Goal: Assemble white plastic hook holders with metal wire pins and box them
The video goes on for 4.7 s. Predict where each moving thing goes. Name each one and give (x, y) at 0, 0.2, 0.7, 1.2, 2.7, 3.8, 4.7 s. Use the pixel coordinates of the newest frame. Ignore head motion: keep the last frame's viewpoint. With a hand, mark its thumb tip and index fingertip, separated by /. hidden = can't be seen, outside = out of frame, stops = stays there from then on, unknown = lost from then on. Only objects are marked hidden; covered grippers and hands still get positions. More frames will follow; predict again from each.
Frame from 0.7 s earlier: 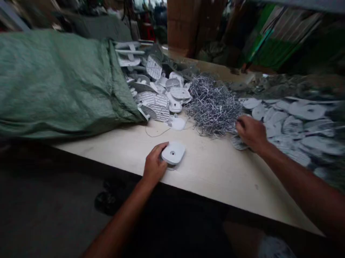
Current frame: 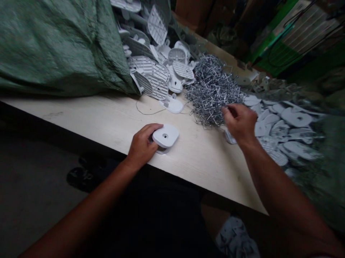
right hand: (223, 110)/(222, 109) (226, 112)/(225, 112) (230, 110)/(230, 111) (227, 111)/(231, 116) (238, 96)/(240, 98) (237, 95)/(236, 97) (240, 105)/(231, 104)

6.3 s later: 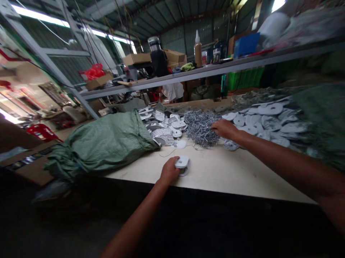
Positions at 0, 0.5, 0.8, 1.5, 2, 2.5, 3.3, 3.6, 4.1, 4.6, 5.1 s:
bent metal wire pin: hidden hidden hidden hidden hidden (204, 136) (207, 137) (195, 147) (183, 173) (181, 172) (184, 172)
left hand: (176, 169)/(180, 158) (180, 167)/(182, 154) (173, 167)/(175, 157) (170, 167)/(173, 160) (170, 166)/(174, 160) (170, 166)/(173, 159) (171, 164)/(174, 159) (170, 161)/(172, 159) (182, 174)/(182, 179) (178, 170)/(178, 175) (181, 171)/(182, 175)
right hand: (213, 130)/(209, 131) (216, 136)/(215, 138) (214, 126)/(215, 128) (190, 131)/(189, 132) (199, 133)/(198, 135) (202, 135)/(202, 136) (206, 133)/(206, 132) (197, 147)/(194, 145) (189, 180)/(185, 183) (188, 179)/(189, 177) (185, 168)/(186, 171)

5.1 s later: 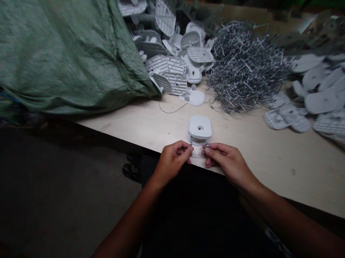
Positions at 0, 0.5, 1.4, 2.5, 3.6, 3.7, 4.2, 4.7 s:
white plastic hook holder: (200, 128) (200, 128) (200, 128) (206, 129) (206, 128) (205, 129) (216, 129) (215, 133)
bent metal wire pin: (198, 150) (198, 150) (201, 146) (206, 141) hidden hidden hidden hidden
left hand: (195, 149)/(193, 152) (195, 149)/(193, 153) (198, 143)/(193, 138) (194, 138)/(201, 130) (195, 138)/(199, 130) (193, 141)/(201, 129) (177, 92)/(176, 75) (142, 89)/(143, 89)
right hand: (204, 149)/(202, 149) (203, 148)/(203, 148) (208, 144)/(214, 144) (216, 141)/(222, 129) (215, 138)/(205, 138) (211, 139)/(204, 138) (222, 135)/(220, 136) (223, 137)/(217, 138)

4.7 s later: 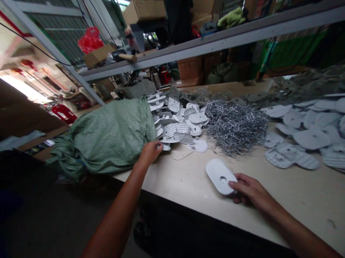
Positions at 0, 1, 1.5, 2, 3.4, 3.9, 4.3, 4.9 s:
white plastic hook holder: (222, 177) (243, 191) outside hidden hidden hidden hidden hidden
smooth white oval plate with hole: hidden hidden hidden hidden (303, 174) (285, 177) (287, 181) (273, 200)
ribbed white plate with hinge tabs: hidden (187, 138) (187, 138) (187, 138) (187, 138) (187, 136) (196, 146) (202, 168)
white oval plate with tabs: (164, 147) (179, 150) stops
left hand: (162, 145)/(162, 145) (172, 160)/(170, 157) (174, 162)/(172, 160) (174, 164)/(172, 162) (192, 163)/(189, 160) (182, 139)/(180, 135) (187, 151)/(187, 149) (200, 171)/(196, 162)
right hand: (227, 181)/(227, 182) (261, 198)/(253, 196) outside outside (311, 184)/(306, 180) (286, 183)/(284, 177) (288, 186)/(288, 183) (281, 207)/(284, 213)

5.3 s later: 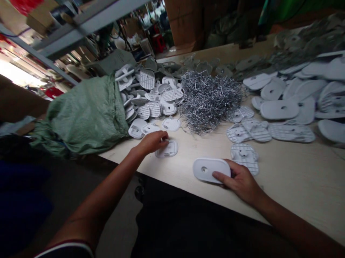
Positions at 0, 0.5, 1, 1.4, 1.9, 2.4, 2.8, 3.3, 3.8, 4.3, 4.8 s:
smooth white oval plate with hole: (212, 171) (210, 166) (198, 156) (197, 157) (184, 158) (184, 158) (176, 161) (163, 163) (162, 163) (163, 164) (155, 160)
ribbed white plate with hinge tabs: (167, 148) (164, 142) (150, 151) (151, 161) (157, 164) (155, 163) (158, 163) (156, 163) (155, 165) (155, 166) (150, 162)
left hand: (167, 143)/(167, 141) (160, 140)/(156, 138) (149, 149)/(153, 148) (144, 157)/(149, 152) (142, 154)/(155, 151) (143, 153)/(158, 145) (148, 153)/(160, 145) (148, 155)/(157, 146) (144, 154)/(156, 147) (144, 153)/(155, 149) (142, 152)/(149, 148)
right hand: (213, 173)/(213, 170) (213, 171)/(213, 167) (193, 159)/(208, 149) (194, 156)/(209, 144) (149, 171)/(155, 179) (186, 162)/(192, 143) (168, 170)/(179, 144) (154, 174)/(167, 148) (158, 179)/(163, 150) (157, 181)/(161, 149) (150, 177)/(152, 146)

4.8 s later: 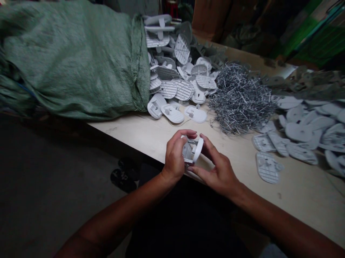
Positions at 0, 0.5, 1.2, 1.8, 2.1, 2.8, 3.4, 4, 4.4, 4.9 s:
smooth white oval plate with hole: (197, 150) (200, 150) (204, 149) (200, 144) (198, 143) (203, 142) stops
ribbed white plate with hinge tabs: (188, 150) (187, 150) (189, 149) (187, 146) (188, 149) (199, 151) stops
bent metal wire pin: hidden hidden hidden hidden hidden hidden (277, 123) (271, 132) (248, 168) (251, 182)
left hand: (187, 138)/(195, 134) (190, 144)/(196, 135) (192, 142)/(199, 133) (191, 140)/(194, 127) (194, 139)/(192, 127) (196, 151)/(198, 131) (184, 138)/(181, 132) (180, 137)/(181, 135) (178, 138)/(180, 137) (178, 140)/(180, 138)
right hand: (190, 169)/(201, 133) (191, 169)/(199, 134) (193, 167)/(202, 130) (196, 161)/(197, 126) (205, 153)/(195, 131) (272, 123)/(273, 119) (273, 128)/(273, 122) (281, 128)/(279, 127) (256, 162)/(252, 165) (262, 187)/(256, 183)

